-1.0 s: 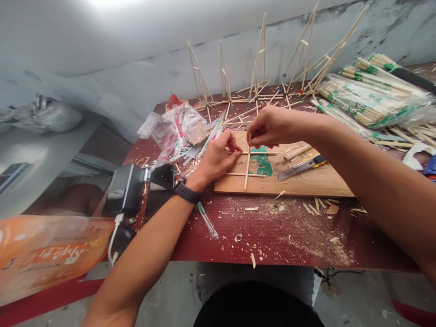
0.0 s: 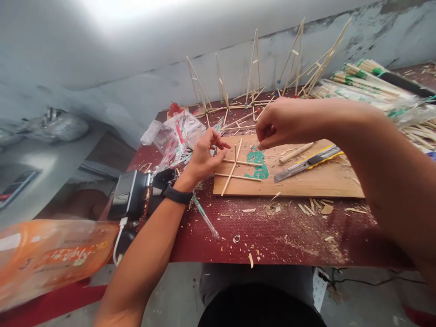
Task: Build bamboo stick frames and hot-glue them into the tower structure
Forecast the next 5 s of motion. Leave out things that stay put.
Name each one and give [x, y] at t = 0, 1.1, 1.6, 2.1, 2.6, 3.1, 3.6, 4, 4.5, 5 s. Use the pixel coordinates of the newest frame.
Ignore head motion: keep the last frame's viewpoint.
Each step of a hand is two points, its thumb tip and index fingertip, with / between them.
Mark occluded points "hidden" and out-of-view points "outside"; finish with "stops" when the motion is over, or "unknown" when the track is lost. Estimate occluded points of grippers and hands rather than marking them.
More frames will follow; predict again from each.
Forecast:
crossed pair of bamboo sticks: [235, 163] [216, 144] [227, 146] [232, 157] stops
single bamboo stick: [238, 177] [238, 177] [243, 182] [246, 186] [246, 186] [235, 188] [275, 157] [276, 158] [271, 158] [271, 158]
left hand: [225, 151]/[219, 145] [221, 142]/[207, 137] [220, 145]/[213, 140] [223, 153]/[223, 150] [223, 154]/[221, 149] [224, 153]/[221, 148] [224, 154]/[220, 148] [224, 153]/[221, 148] [227, 154]/[222, 149] [228, 154]/[222, 149]
right hand: [261, 147]/[269, 147] [240, 218]/[234, 227] unknown

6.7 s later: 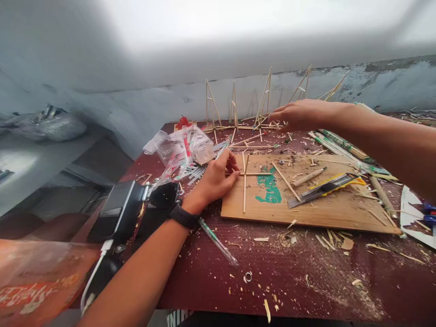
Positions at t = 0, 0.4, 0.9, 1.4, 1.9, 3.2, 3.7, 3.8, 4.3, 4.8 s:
bamboo A-frame with blue and green feet: hidden [301, 84] [254, 127] [254, 138] [256, 143] [283, 126] [267, 123] [263, 122] [243, 118] [264, 125]
left hand: [237, 172]/[234, 168] [242, 171]/[235, 165] [240, 168]/[232, 161] [240, 167]/[242, 169] [239, 166]/[241, 165] [245, 177]/[250, 176] [244, 177]/[247, 178] [244, 177]/[244, 177] [240, 174]/[244, 172] [242, 173]/[247, 172]

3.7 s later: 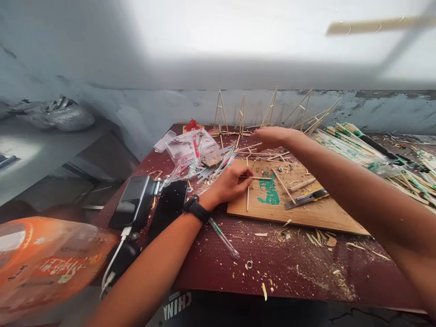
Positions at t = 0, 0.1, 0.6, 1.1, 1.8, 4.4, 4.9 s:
bamboo A-frame with blue and green feet: [271, 135] [269, 134] [254, 130] [275, 139] [262, 153] [251, 147] [250, 146]
left hand: [249, 180]/[252, 181] [249, 180]/[249, 180] [246, 177]/[249, 176] [247, 177]/[251, 176] [249, 176]/[253, 176] [247, 170]/[249, 170] [247, 170]/[249, 169]
right hand: [258, 151]/[251, 146] [256, 154]/[247, 150] [253, 141]/[251, 131] [270, 153]/[273, 138] [261, 168]/[257, 151] unknown

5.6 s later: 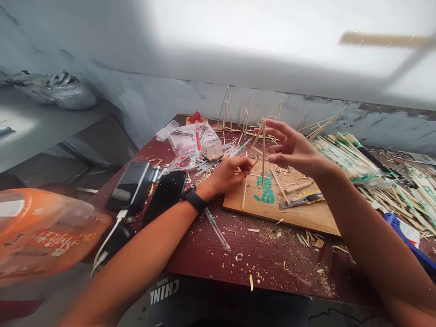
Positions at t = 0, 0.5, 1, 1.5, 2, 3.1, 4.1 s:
bamboo A-frame with blue and green feet: [259, 148] [266, 148] [327, 110] [310, 111] [306, 116] [301, 119] hidden
right hand: [265, 162]/[256, 125] [264, 153]/[265, 143] [322, 101]/[336, 99] [306, 107]/[317, 99] [299, 115]/[310, 108] [306, 107]/[315, 96] [277, 134]/[278, 135]

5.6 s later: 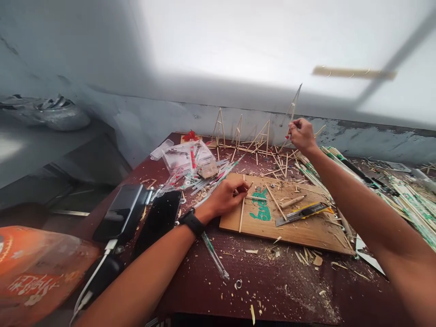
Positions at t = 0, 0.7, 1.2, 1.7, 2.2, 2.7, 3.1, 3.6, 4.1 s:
crossed pair of bamboo sticks: [243, 202] [254, 204] [253, 199] [253, 199] [253, 200] [253, 199] [253, 199] [254, 201] [255, 203]
bamboo A-frame with red foot: [293, 114] [268, 157] [260, 163] [260, 165] [259, 166] [259, 166] [259, 165] [257, 166] [254, 166]
left hand: [244, 194]/[248, 194] [249, 191]/[252, 189] stops
right hand: [285, 124]/[285, 128] [260, 186]/[266, 189] [257, 194]/[259, 198] [256, 196]/[258, 200] [255, 197]/[257, 200] [256, 197]/[257, 200] [257, 196]/[258, 200] [261, 190]/[262, 193] [264, 174]/[248, 172]

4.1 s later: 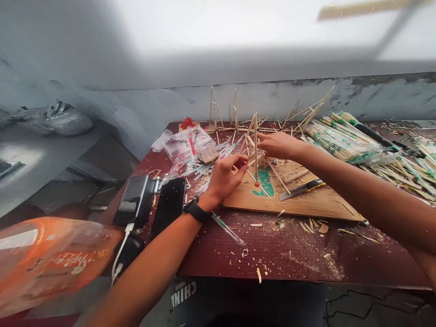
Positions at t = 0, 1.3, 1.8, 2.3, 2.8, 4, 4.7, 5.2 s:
bamboo A-frame with red foot: [251, 144] [255, 142] [254, 145] [254, 145] [254, 146] [253, 145] [284, 94] [265, 102]
bamboo A-frame: hidden [298, 87] [295, 99] [293, 100] [293, 102] hidden hidden hidden
right hand: [266, 152]/[249, 151] [293, 82]/[301, 76] [289, 97]/[297, 94] [288, 99]/[296, 97] [288, 100]/[299, 97] [263, 142]/[259, 129] [274, 97]/[278, 91] [262, 103]/[266, 93]

